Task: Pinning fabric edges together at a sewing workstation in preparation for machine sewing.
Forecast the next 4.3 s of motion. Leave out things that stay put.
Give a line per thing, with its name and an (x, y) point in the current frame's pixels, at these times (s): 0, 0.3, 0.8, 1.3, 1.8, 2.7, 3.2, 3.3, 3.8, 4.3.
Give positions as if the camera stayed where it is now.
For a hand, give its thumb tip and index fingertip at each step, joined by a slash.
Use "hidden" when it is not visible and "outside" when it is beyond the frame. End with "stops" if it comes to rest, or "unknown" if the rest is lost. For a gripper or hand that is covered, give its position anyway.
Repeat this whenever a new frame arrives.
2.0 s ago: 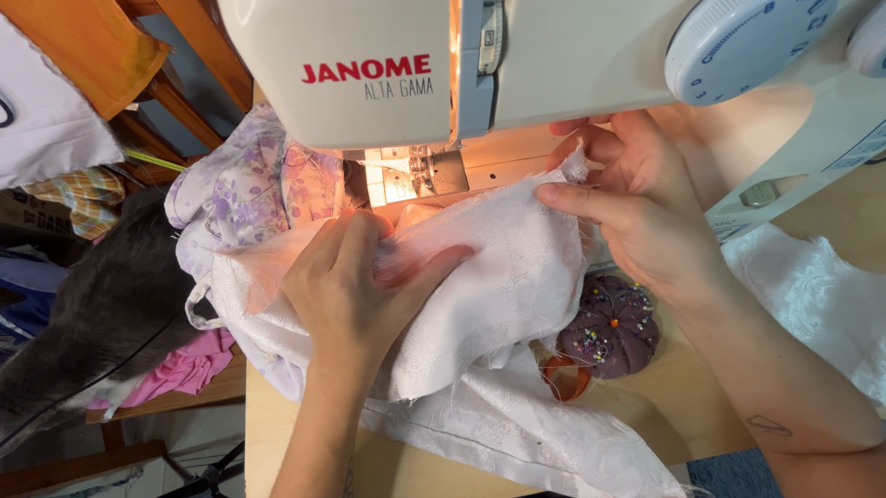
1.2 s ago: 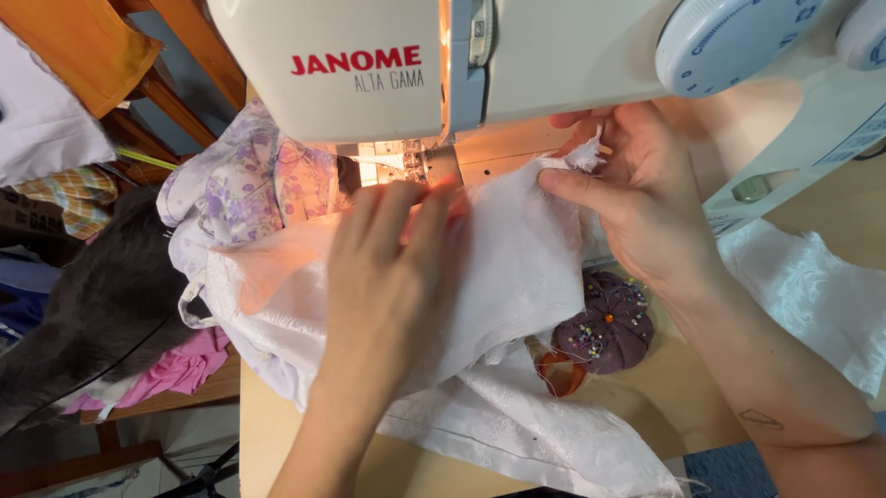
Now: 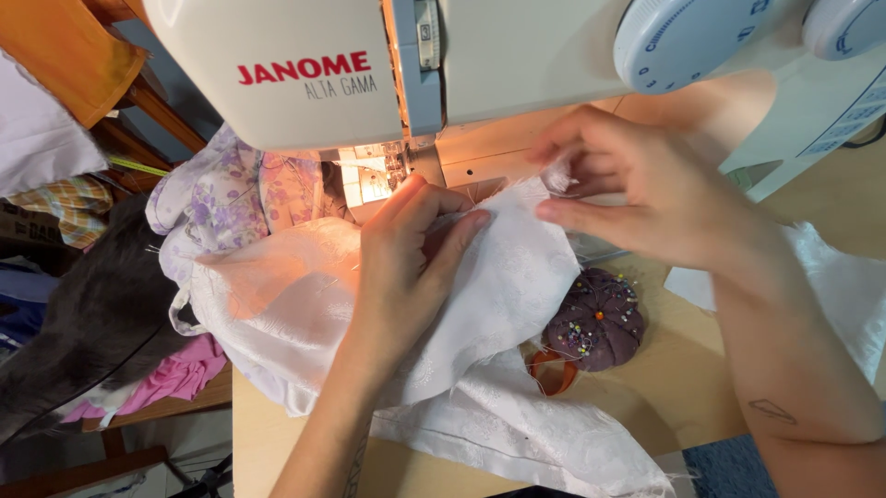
sewing pin: hidden hidden hidden hidden hidden (514, 191) (503, 191) (497, 198) (512, 207) (529, 202)
left hand: (480, 216)/(468, 222) (478, 217)/(472, 219) (465, 204)/(457, 217) (456, 203)/(452, 212) (452, 203)/(456, 204) (474, 221)/(474, 213) (474, 222)/(474, 219) (480, 226)/(477, 227) (482, 227)/(477, 217) (471, 227)/(479, 216)
right hand: (546, 217)/(543, 168) (612, 231)/(627, 242) (634, 274)/(647, 292) (622, 281)/(628, 286) (616, 257)/(665, 266) (541, 202)/(561, 217) (539, 203)/(538, 210) (521, 209)/(534, 223) (529, 210)/(555, 225) (523, 221)/(563, 230)

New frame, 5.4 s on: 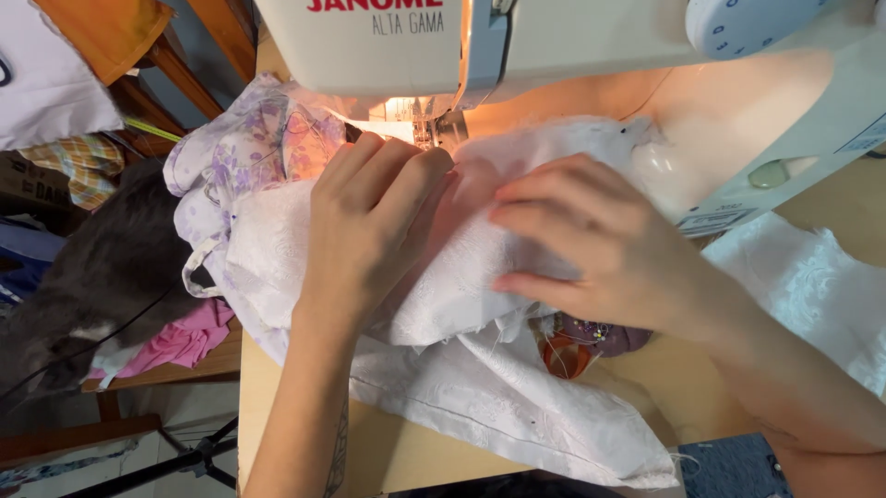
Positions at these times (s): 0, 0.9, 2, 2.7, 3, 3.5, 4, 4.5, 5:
white satin garment: (457, 284) (429, 288) (499, 284) (525, 270) (503, 268) (502, 280) (503, 283) (505, 282) (503, 296)
left hand: (452, 161)/(435, 169) (340, 200)/(336, 202) (415, 253)/(458, 198) (513, 281)/(499, 191) (437, 278)/(426, 213) (443, 187)/(420, 215) (499, 259)/(486, 173) (441, 199)/(451, 161) (497, 216)/(450, 193)
right hand: (489, 283)/(497, 219) (494, 186)/(504, 152) (588, 239)/(571, 106) (633, 120)/(649, 111) (670, 99)/(668, 102) (630, 147)/(560, 109) (575, 159)/(540, 142) (597, 239)/(562, 137) (511, 225)/(496, 187)

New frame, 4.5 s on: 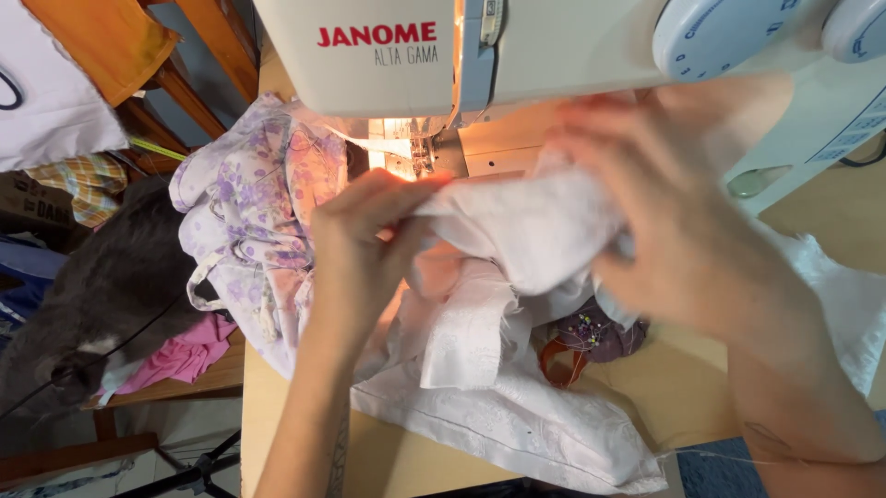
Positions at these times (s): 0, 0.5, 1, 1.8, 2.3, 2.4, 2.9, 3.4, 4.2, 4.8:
white satin garment: (498, 290) (496, 303) (498, 282) (540, 295) (543, 302) (543, 301) (576, 310) (563, 327) (644, 276) (604, 287)
small white fabric piece: (838, 297) (838, 297) (838, 297) (838, 297) (838, 297) (838, 297) (838, 297) (838, 297) (855, 246) outside
left hand: (436, 212)/(445, 177) (489, 227)/(444, 206) (458, 208)/(444, 180) (509, 227)/(513, 182) (481, 168)/(484, 177) (516, 201)/(486, 179) (604, 349)/(579, 281) (585, 242)/(599, 177) (624, 226)/(674, 217) (553, 243)/(605, 206)
right hand: (585, 247)/(548, 153) (503, 235)/(487, 200) (592, 157)/(613, 174) (620, 187)/(608, 171) (614, 200)/(645, 217) (598, 211)/(618, 216) (621, 236)/(596, 176) (575, 241)/(584, 191) (708, 284)/(718, 275) (738, 240)/(736, 235)

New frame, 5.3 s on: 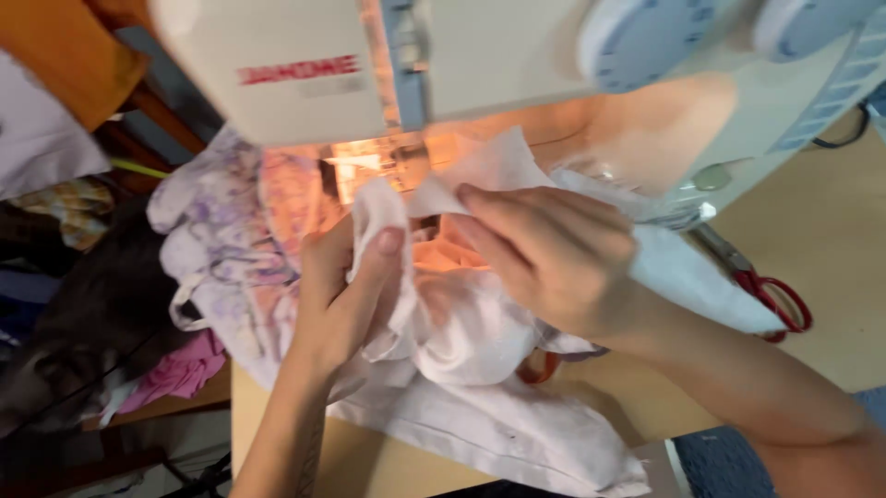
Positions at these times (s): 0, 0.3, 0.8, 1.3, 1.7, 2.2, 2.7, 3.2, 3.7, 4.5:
white satin garment: (450, 339) (413, 357) (393, 360) (409, 376) (425, 391) (408, 366) (418, 359) (424, 350) (420, 344) (429, 346)
small white fabric piece: (664, 270) (576, 287) (478, 286) (473, 309) (451, 287) (423, 241) (447, 234) (402, 235) (426, 233) (463, 219)
left hand: (393, 230)/(376, 274) (360, 215)/(348, 256) (306, 214)/(286, 242) (397, 242)/(346, 254) (316, 212)/(280, 237) (235, 217)/(219, 243) (257, 251)/(253, 244) (372, 291)/(404, 224) (373, 226)/(378, 226) (423, 259)/(415, 265)
right hand: (458, 215)/(471, 195) (379, 230)/(381, 240) (435, 201)/(450, 199) (447, 228)/(400, 164) (435, 262)/(481, 227) (512, 201)/(533, 192) (515, 174)/(504, 138) (489, 197)/(435, 175) (517, 222)/(584, 227) (497, 164)/(483, 145)

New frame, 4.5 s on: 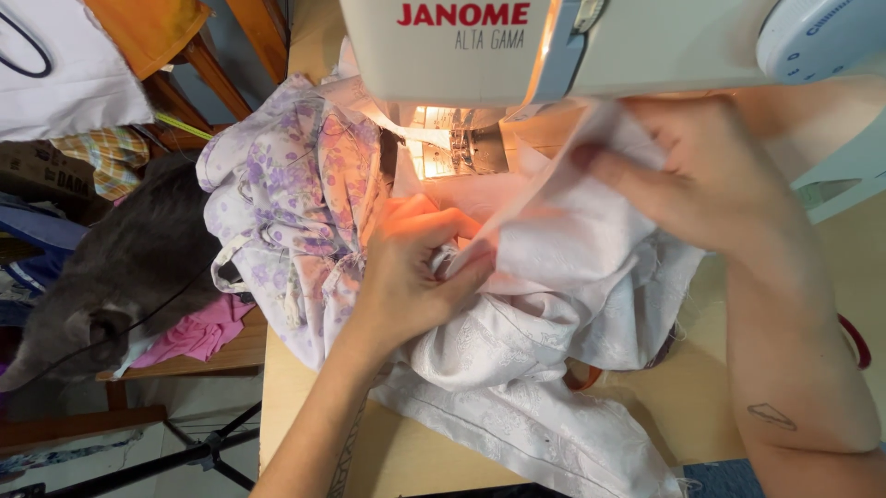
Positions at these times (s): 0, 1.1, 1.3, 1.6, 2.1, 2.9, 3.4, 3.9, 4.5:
white satin garment: (491, 346) (460, 368) (459, 362) (458, 354) (440, 352) (459, 354) (475, 345) (479, 345) (468, 365)
small white fabric piece: (561, 214) (523, 304) (536, 283) (557, 296) (536, 325) (567, 311) (598, 310) (601, 303) (577, 310)
left hand: (492, 253)/(484, 258) (481, 241)/(475, 220) (419, 254)/(411, 199) (400, 233)/(416, 175) (418, 222)/(401, 189) (420, 225)/(405, 181) (453, 235)/(443, 183) (457, 223)/(440, 191) (437, 258)/(483, 216)
right hand: (585, 160)/(570, 139) (507, 237)/(508, 241) (520, 217)/(530, 215) (531, 220)/(553, 235) (526, 246)/(523, 248) (544, 231)/(559, 241) (578, 224)/(596, 236) (587, 225)/(596, 228) (571, 231)/(573, 240)

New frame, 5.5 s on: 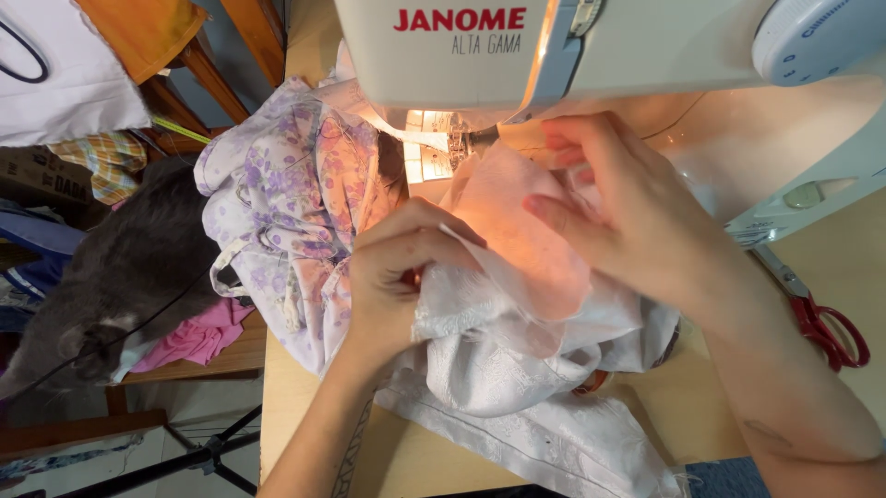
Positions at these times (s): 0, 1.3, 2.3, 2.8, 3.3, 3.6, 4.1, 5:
white satin garment: (491, 360) (492, 356) (491, 348) (508, 344) (496, 357) (492, 355) (489, 370) (499, 369)
small white fabric piece: (526, 235) (477, 232) (469, 231) (473, 232) (447, 237) (409, 227) (476, 222) (474, 221)
left hand: (493, 278)/(483, 269) (426, 204)/(435, 223) (381, 202)/(392, 207) (438, 213)/(411, 239) (399, 194)/(384, 223) (375, 185)/(374, 201) (436, 226)/(449, 215) (447, 214)/(452, 236)
right hand: (534, 205)/(540, 132) (492, 263)/(536, 274) (521, 246)/(536, 248) (548, 227)/(560, 238) (483, 297)/(513, 311) (475, 281)/(512, 293) (477, 283)/(459, 257) (468, 284)/(454, 264)

